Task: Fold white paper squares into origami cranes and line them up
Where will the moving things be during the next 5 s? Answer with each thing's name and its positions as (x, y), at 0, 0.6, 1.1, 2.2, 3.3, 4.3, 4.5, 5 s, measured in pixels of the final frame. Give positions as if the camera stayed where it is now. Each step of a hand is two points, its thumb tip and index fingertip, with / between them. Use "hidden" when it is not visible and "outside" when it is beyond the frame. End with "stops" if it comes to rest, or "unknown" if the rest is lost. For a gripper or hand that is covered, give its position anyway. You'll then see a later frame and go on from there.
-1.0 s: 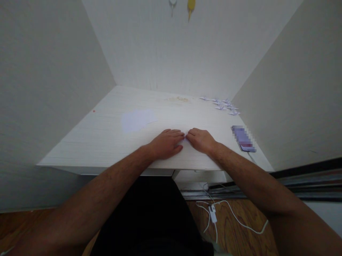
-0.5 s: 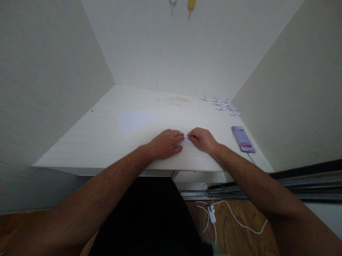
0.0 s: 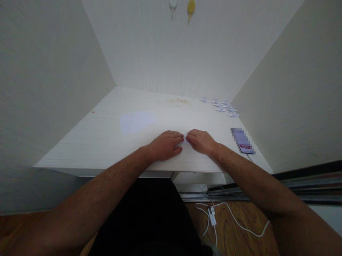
left hand: (181, 149)/(184, 141) (181, 149)/(187, 139) (183, 147)/(186, 137) (180, 143)/(178, 125) (184, 141)/(187, 143) stops
right hand: (189, 140)/(188, 141) (191, 142)/(185, 142) (193, 144)/(187, 144) (187, 133)/(185, 130) (193, 139)/(190, 141) stops

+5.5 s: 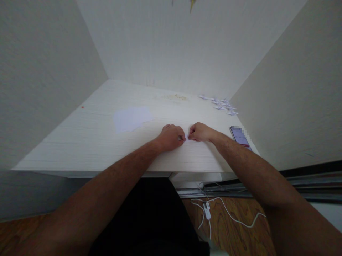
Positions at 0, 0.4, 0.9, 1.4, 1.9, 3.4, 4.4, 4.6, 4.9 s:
white paper square partly folded into a crane: (186, 136) (187, 138) (188, 137) (187, 137) (187, 137) (188, 142) stops
left hand: (182, 140)/(185, 141) (182, 141)/(189, 141) (180, 144)/(187, 145) (176, 148)/(184, 147) (185, 151)/(186, 144) stops
right hand: (191, 139)/(192, 140) (191, 139)/(193, 139) (189, 141)/(195, 140) (190, 139)/(189, 134) (187, 140)/(191, 140) (191, 141)/(191, 144) stops

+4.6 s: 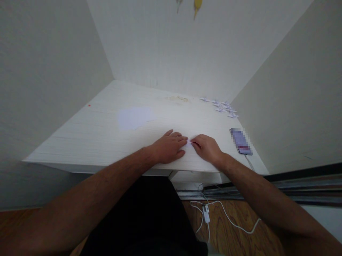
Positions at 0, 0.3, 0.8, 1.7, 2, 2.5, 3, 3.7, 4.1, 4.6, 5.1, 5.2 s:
white paper square partly folded into a crane: (189, 142) (189, 143) (190, 143) (187, 144) (187, 144) (187, 145) (187, 130) (174, 109) (175, 112) stops
left hand: (184, 152)/(189, 143) (184, 152)/(190, 141) (184, 152)/(191, 142) (185, 152)/(189, 138) (185, 152)/(189, 138) (184, 150)/(188, 140) (186, 144)/(186, 138) (177, 111)/(173, 111) (175, 110)/(175, 109) stops
right hand: (193, 143)/(191, 143) (192, 143)/(191, 145) (192, 145)/(191, 146) (192, 146)/(188, 140) (192, 147)/(189, 142) (189, 152)/(187, 140) (188, 125)/(186, 122) (183, 104)/(180, 108) (176, 111)/(178, 114) (176, 112)/(177, 111) stops

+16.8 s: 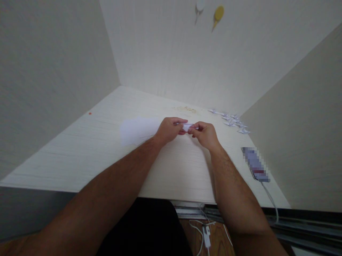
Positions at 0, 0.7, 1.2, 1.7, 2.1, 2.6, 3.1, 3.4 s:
left hand: (185, 126)/(188, 121) (183, 125)/(185, 121) (190, 129)/(189, 124) (188, 122)/(188, 120) (190, 127)/(187, 126) (191, 125)/(187, 128) stops
right hand: (188, 130)/(190, 130) (194, 127)/(197, 127) (188, 128)/(190, 123) (190, 127)/(193, 125) (190, 125)/(194, 119) (189, 125)/(192, 126) (190, 123)/(191, 125) (190, 122)/(192, 125)

